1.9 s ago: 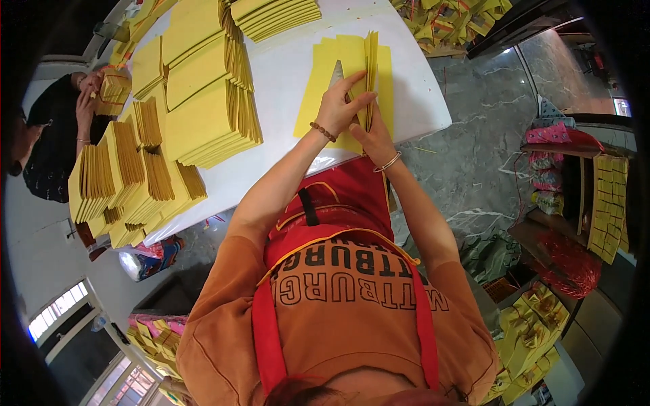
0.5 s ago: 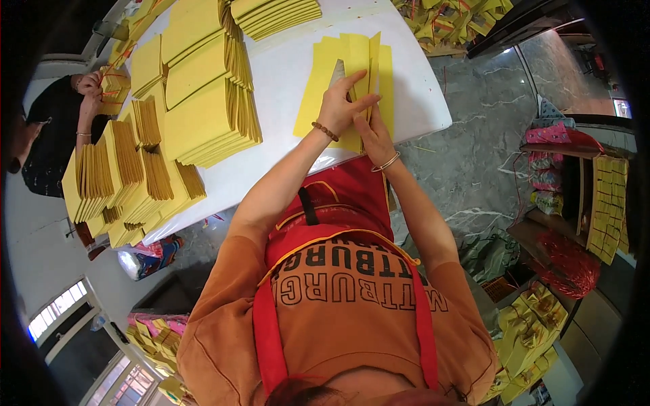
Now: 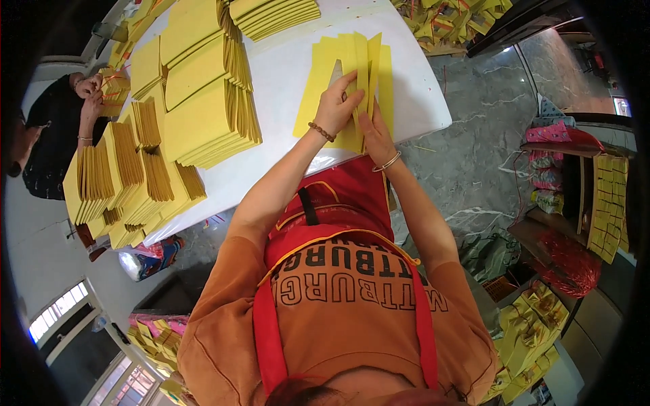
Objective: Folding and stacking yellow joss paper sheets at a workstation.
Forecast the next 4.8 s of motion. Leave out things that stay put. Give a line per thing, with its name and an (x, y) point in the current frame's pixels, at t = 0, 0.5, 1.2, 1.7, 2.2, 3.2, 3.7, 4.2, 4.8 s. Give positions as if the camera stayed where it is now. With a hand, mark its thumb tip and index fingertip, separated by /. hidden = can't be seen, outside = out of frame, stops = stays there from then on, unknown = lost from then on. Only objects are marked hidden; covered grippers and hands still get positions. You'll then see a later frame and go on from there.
left hand: (360, 92)/(357, 73) (373, 94)/(363, 77) (371, 94)/(362, 76) (361, 89)/(356, 70) (359, 92)/(370, 77) (384, 97)/(371, 82) (384, 99)/(371, 85) (374, 93)/(370, 88) (363, 90)/(354, 67)
right hand: (359, 112)/(366, 88) (365, 109)/(369, 89) (347, 120)/(369, 90) (350, 117)/(367, 89) (359, 110)/(368, 91) (376, 126)/(387, 105) (372, 131)/(381, 107) (378, 128)/(384, 106) (372, 98)/(368, 88)

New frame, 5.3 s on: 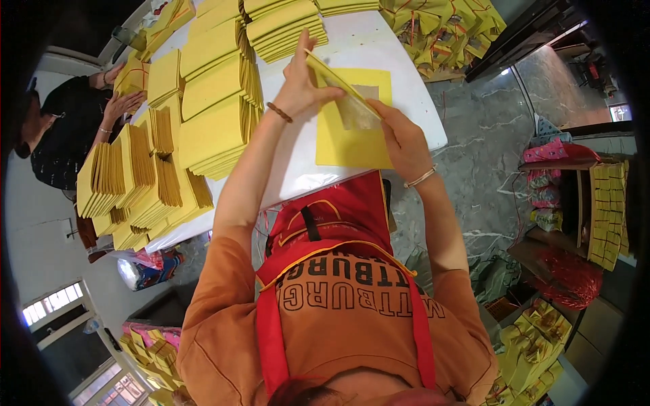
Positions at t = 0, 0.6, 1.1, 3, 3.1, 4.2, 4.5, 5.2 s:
batch of yellow joss paper sheets: (347, 88) (358, 110) (359, 99) (369, 140) (369, 140) (361, 123) stops
left hand: (338, 85)/(316, 39) (315, 107)/(307, 84) (321, 100)/(298, 72) (339, 159)/(353, 148) (339, 160)/(351, 149) (332, 128)/(326, 136) (332, 129)/(323, 124) (362, 120)/(356, 98)
right hand: (387, 125)/(374, 99) (406, 132)/(426, 90) (396, 113)/(418, 83) (403, 153)/(406, 134) (401, 154)/(403, 138) (391, 128)/(399, 137) stops

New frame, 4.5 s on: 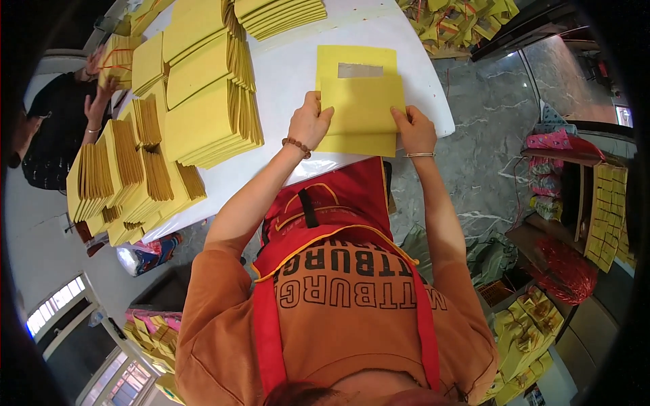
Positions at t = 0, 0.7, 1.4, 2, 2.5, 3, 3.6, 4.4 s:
batch of yellow joss paper sheets: (362, 105) (364, 104) (369, 116) (366, 116) (365, 107) (364, 110) (375, 88) outside
left hand: (331, 111)/(322, 104) (365, 103)/(359, 78) (375, 121)/(382, 97) (368, 132)/(376, 101) (371, 135)/(378, 100) (371, 133)/(379, 103) (362, 102)/(378, 77) outside
right hand: (395, 109)/(402, 118) (394, 110)/(403, 116) (352, 152)/(366, 118) (355, 146)/(371, 118) (379, 149)/(390, 123) (395, 122)/(406, 107) (409, 104)/(417, 86) (384, 120)/(396, 103)

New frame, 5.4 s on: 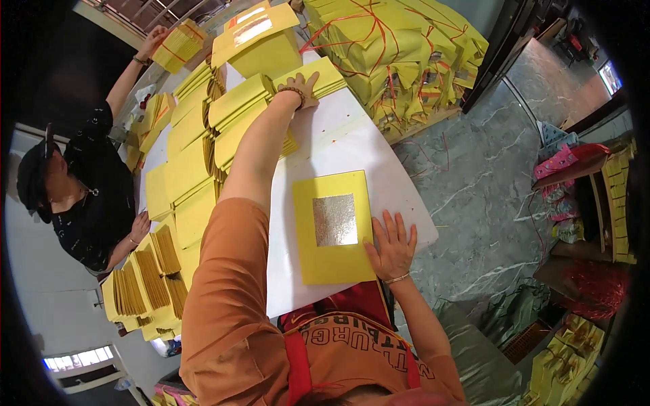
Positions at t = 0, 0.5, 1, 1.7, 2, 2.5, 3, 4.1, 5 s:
left hand: (319, 105)/(317, 74) (346, 135)/(350, 128) (352, 222)/(355, 218) (348, 214)/(349, 218) (346, 213)/(349, 218) (343, 213)/(346, 216) (348, 216)/(348, 213) (341, 218)/(347, 216) (349, 220)/(349, 213)

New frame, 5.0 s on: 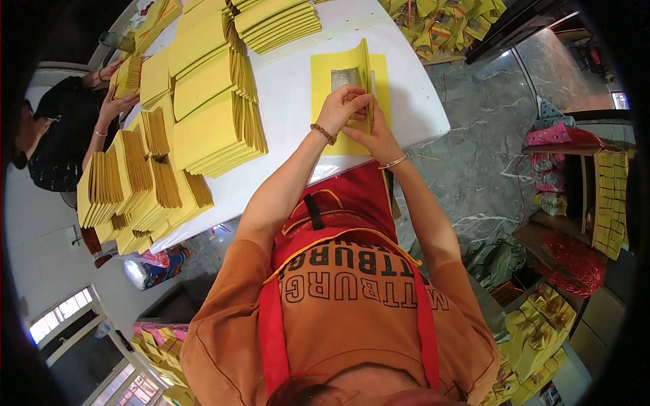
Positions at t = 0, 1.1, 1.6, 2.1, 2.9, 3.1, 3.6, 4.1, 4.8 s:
left hand: (366, 97)/(365, 93) (365, 102)/(359, 85) (362, 98)/(359, 80) (363, 100)/(360, 85) stops

